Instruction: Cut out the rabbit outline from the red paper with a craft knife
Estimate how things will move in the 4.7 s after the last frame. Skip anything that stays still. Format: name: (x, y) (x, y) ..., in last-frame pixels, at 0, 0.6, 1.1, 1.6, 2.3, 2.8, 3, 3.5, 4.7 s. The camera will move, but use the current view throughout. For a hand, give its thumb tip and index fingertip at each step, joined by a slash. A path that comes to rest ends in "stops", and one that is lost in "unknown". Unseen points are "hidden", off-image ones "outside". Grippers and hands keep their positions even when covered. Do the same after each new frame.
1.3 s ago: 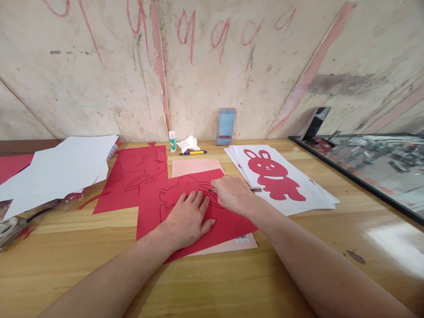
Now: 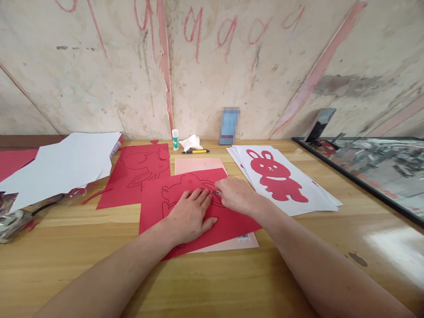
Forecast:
silver craft knife: (218, 193) (219, 194) (220, 194) (219, 193) (218, 192) (219, 193) (219, 193) (215, 185) (225, 212)
left hand: (217, 218)/(212, 196) (218, 218)/(214, 196) (218, 219)/(215, 196) (218, 219)/(214, 196) (217, 219)/(215, 196) (218, 218)/(215, 196) (218, 219)/(215, 196) (206, 206)/(205, 199) (199, 208)/(203, 193)
right hand: (223, 193)/(221, 195) (224, 194)/(223, 196) (226, 196)/(224, 197) (225, 193)/(224, 195) (223, 194)/(220, 195) (224, 195)/(223, 197) (225, 195)/(224, 198) (217, 187)/(217, 191) (207, 192)/(207, 192)

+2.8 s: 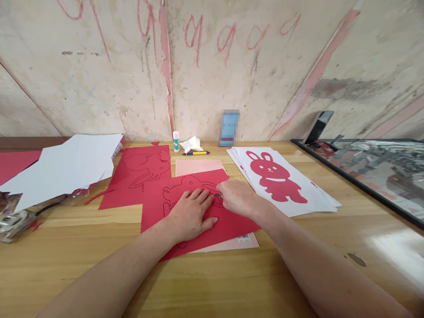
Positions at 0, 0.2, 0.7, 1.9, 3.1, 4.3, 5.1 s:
silver craft knife: (219, 194) (219, 194) (215, 186) (226, 213) (226, 212) (225, 212) (227, 208)
left hand: (218, 219)/(215, 197) (218, 219)/(215, 197) (206, 207)/(206, 199) (200, 209)/(203, 194) stops
right hand: (225, 196)/(224, 198) (225, 196)/(225, 198) (218, 188)/(217, 192) (208, 193)/(207, 193) (210, 194)/(208, 193) (208, 195)/(207, 194) (209, 194)/(211, 196)

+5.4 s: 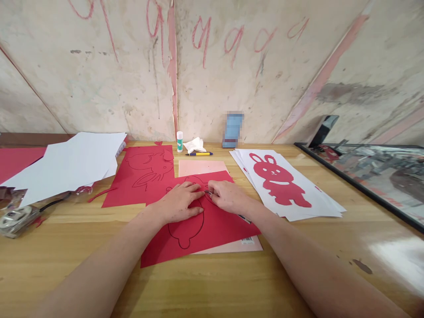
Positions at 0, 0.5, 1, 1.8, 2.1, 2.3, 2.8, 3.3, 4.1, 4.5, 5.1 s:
silver craft knife: (230, 209) (231, 210) (230, 212) (230, 215) (230, 215) (230, 216) (231, 217) (232, 218) (236, 219) (238, 215) (238, 216)

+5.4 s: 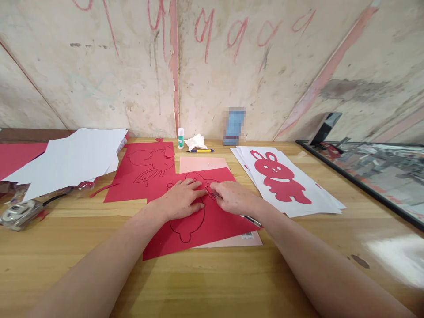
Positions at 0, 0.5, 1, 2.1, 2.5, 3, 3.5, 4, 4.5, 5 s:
silver craft knife: (239, 213) (241, 213) (218, 196) (241, 203) (242, 205) (243, 207) (244, 207) (248, 205) stops
right hand: (218, 197)/(217, 199) (219, 197)/(219, 201) (217, 197)/(218, 200) (224, 198)/(216, 198) (227, 201)/(218, 200) (229, 201)/(220, 201) (231, 203)/(222, 202) (234, 201)/(224, 202) (233, 202)/(222, 201) (234, 202)/(225, 202)

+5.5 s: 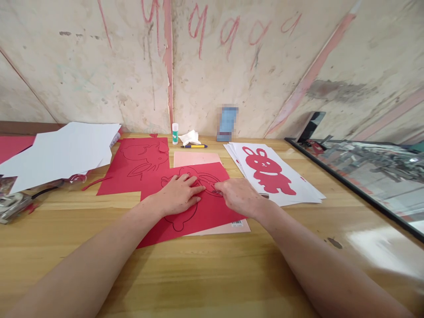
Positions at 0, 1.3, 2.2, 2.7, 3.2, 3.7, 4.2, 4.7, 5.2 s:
silver craft knife: (242, 193) (249, 192) (216, 184) (212, 181) (213, 181) (212, 180) (209, 180) (203, 180) (204, 183)
right hand: (226, 192)/(220, 195) (233, 191)/(227, 197) (219, 184)/(217, 187) (213, 183)/(213, 183) (214, 183)/(213, 183) (213, 181)/(213, 182) (212, 179)/(209, 180) (206, 180)/(204, 180) (207, 181)/(205, 182)

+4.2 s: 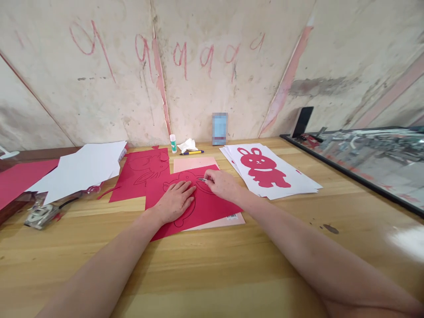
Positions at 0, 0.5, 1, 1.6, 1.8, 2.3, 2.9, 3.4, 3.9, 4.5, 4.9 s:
silver craft knife: (205, 181) (200, 182) (201, 184) (220, 197) stops
right hand: (207, 180)/(205, 181) (202, 181)/(201, 181) (203, 182)/(202, 183) (205, 186)/(202, 187) stops

